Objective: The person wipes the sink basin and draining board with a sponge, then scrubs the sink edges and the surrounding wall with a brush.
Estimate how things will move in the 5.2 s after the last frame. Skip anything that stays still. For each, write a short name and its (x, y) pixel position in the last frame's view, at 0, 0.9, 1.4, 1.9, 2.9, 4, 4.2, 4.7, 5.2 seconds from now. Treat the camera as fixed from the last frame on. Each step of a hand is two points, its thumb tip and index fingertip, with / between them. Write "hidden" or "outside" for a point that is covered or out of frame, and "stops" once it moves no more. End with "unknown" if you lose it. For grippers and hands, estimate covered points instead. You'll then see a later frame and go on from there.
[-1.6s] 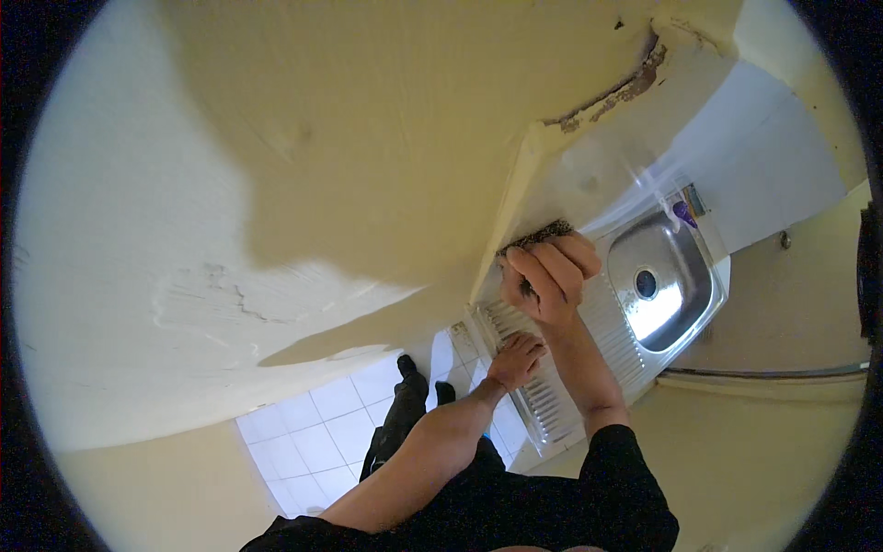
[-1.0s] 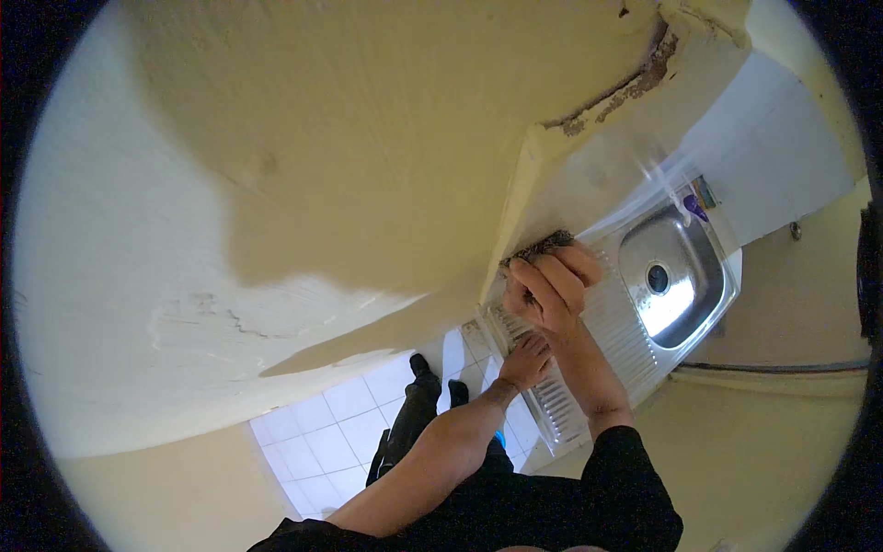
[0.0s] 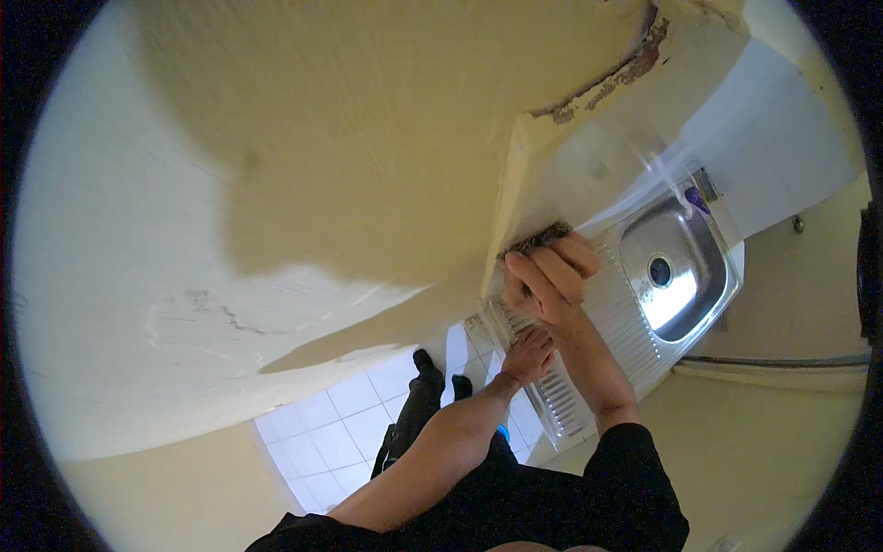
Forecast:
dark scouring pad: (537, 240) (529, 253) (569, 300) (624, 334) (587, 376) (589, 376) (589, 376) (584, 374) (582, 380)
left hand: (550, 356)/(553, 341) (549, 356)/(552, 342) (545, 355)/(553, 343) (551, 349)/(558, 343) (547, 336)/(554, 333) (545, 333)/(552, 330) (547, 335)/(552, 331) (542, 333)/(549, 328) (533, 336)/(533, 321)
right hand: (501, 259)/(499, 259) (498, 270)/(502, 268) (574, 283)/(575, 283) (628, 318)/(631, 320) (581, 384)/(592, 367) (579, 390)/(590, 372) (580, 390)/(590, 371) (578, 388)/(586, 370) (576, 381)/(595, 367)

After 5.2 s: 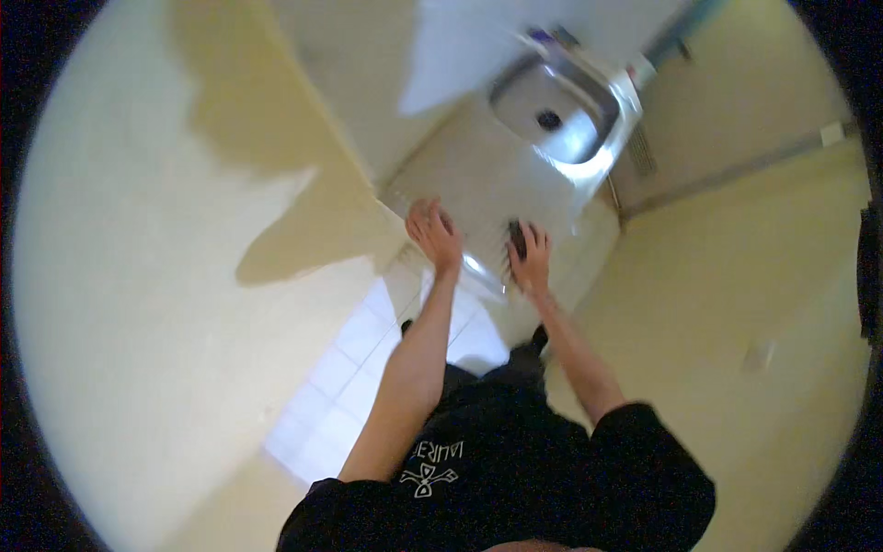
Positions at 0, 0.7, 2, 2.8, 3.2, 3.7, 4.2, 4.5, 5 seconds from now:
dark scouring pad: (516, 240) (399, 129) (356, 120) (390, 143) (432, 147) (420, 131) (372, 152) (365, 148) (373, 155)
left hand: (446, 216)/(438, 199) (424, 234)/(409, 235) (426, 235)/(408, 237) (469, 243)/(463, 230) (539, 240)/(550, 223) (438, 239)/(429, 243) stops
right hand: (511, 244)/(522, 221) (395, 133)/(389, 110) (339, 132)/(338, 123) (373, 140)/(373, 132) (428, 149)/(428, 143) (405, 134)/(407, 122) (364, 161)/(360, 155) (355, 146)/(354, 138) (357, 150)/(358, 142)

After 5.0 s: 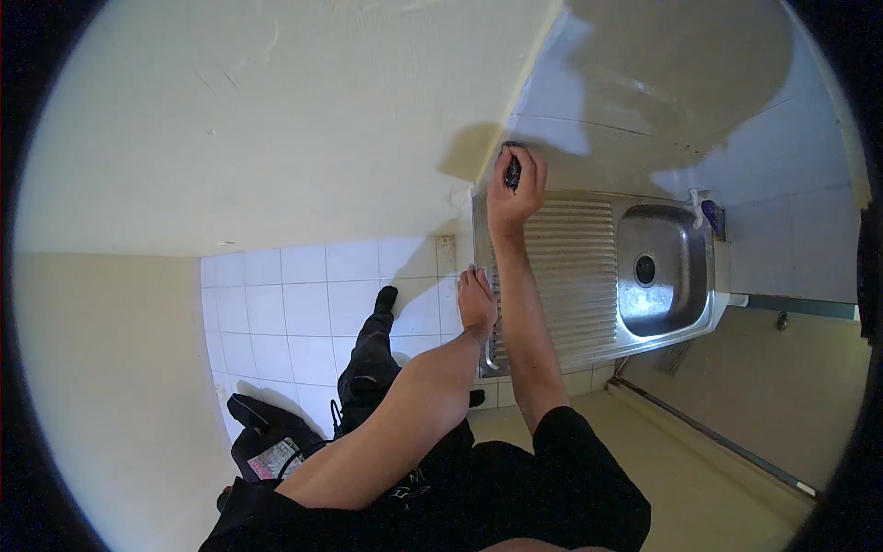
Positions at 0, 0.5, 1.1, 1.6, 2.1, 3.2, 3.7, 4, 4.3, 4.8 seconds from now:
dark scouring pad: (512, 167) (514, 156) (514, 164) (505, 184) (533, 264) (529, 314) stops
left hand: (480, 271)/(470, 266) (479, 269)/(471, 265) (477, 267)/(470, 265) (477, 268)/(472, 268) (476, 268)/(471, 267) (471, 255)/(468, 260) stops
right hand: (504, 149)/(513, 144) (512, 139)/(520, 136) (505, 146)/(514, 143) (502, 169)/(508, 169) (526, 252)/(534, 249) (530, 311)/(539, 306) stops

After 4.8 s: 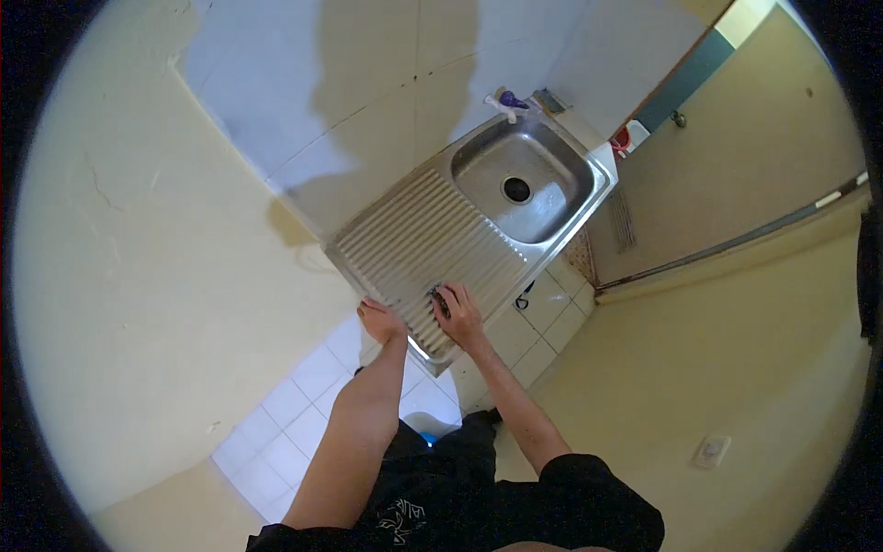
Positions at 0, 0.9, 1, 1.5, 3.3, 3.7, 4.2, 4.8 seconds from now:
dark scouring pad: (440, 301) (518, 120) (529, 120) hidden (519, 144) (514, 123) (492, 124) (386, 245)
right hand: (436, 303)/(439, 290) (517, 123)/(519, 116) (522, 120)/(524, 112) (518, 124)/(523, 120) (515, 134)/(523, 128) (516, 113)/(527, 94) (494, 131)/(495, 114) (405, 260)/(383, 240)

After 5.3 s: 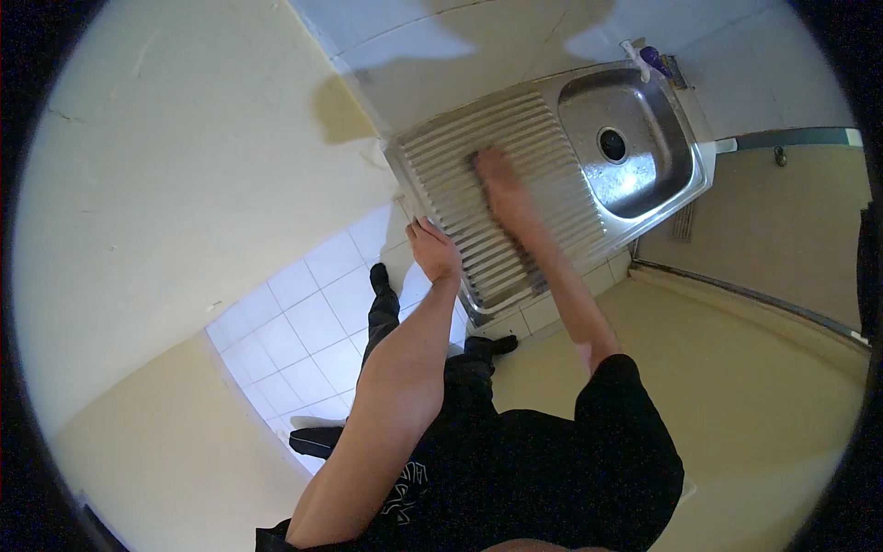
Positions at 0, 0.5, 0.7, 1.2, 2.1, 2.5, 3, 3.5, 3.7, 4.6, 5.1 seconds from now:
dark scouring pad: (479, 161) (473, 185) (537, 138) (465, 115) (425, 147) (534, 110) (536, 130) (401, 144) (403, 143) (432, 163) (475, 181)
right hand: (490, 185)/(483, 161) (493, 205)/(475, 181) (529, 164)/(523, 136) (479, 143)/(465, 116) (443, 171)/(423, 148) (523, 132)/(525, 106) (523, 153)/(522, 124) (408, 165)/(395, 146) (407, 165)/(395, 146) (451, 180)/(434, 160) (497, 206)/(480, 180)

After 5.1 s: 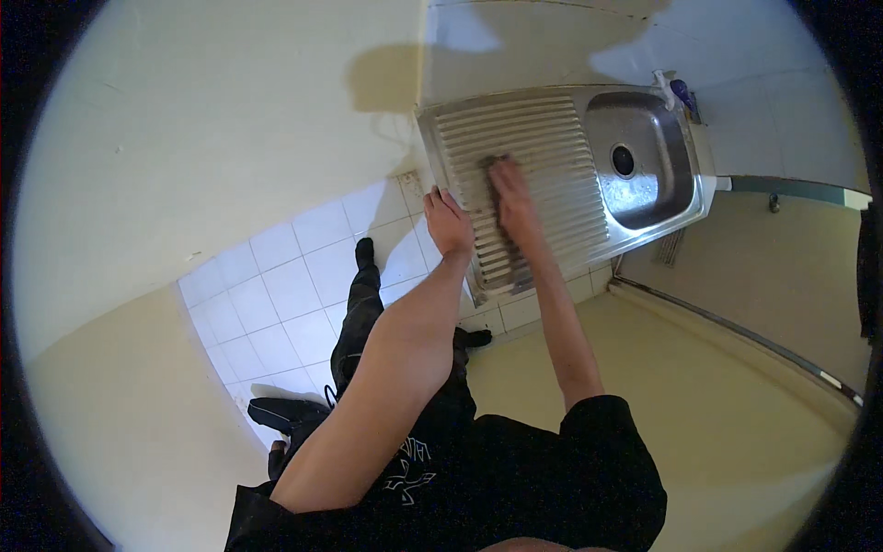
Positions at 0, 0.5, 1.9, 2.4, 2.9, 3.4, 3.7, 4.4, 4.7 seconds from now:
dark scouring pad: (497, 166) (491, 214) (545, 224) (610, 225) stops
left hand: (446, 191)/(436, 185) (437, 190)/(430, 187) (436, 184)/(434, 187) (430, 180)/(428, 183) (427, 177)/(425, 185) (424, 169)/(419, 178) (413, 160)/(400, 171) (422, 173)/(407, 179) (432, 178)/(419, 189)
right hand: (512, 194)/(503, 165) (498, 243)/(480, 218) (551, 251)/(554, 221) (607, 235)/(610, 220) (613, 240)/(618, 222) (604, 241)/(606, 223) stops

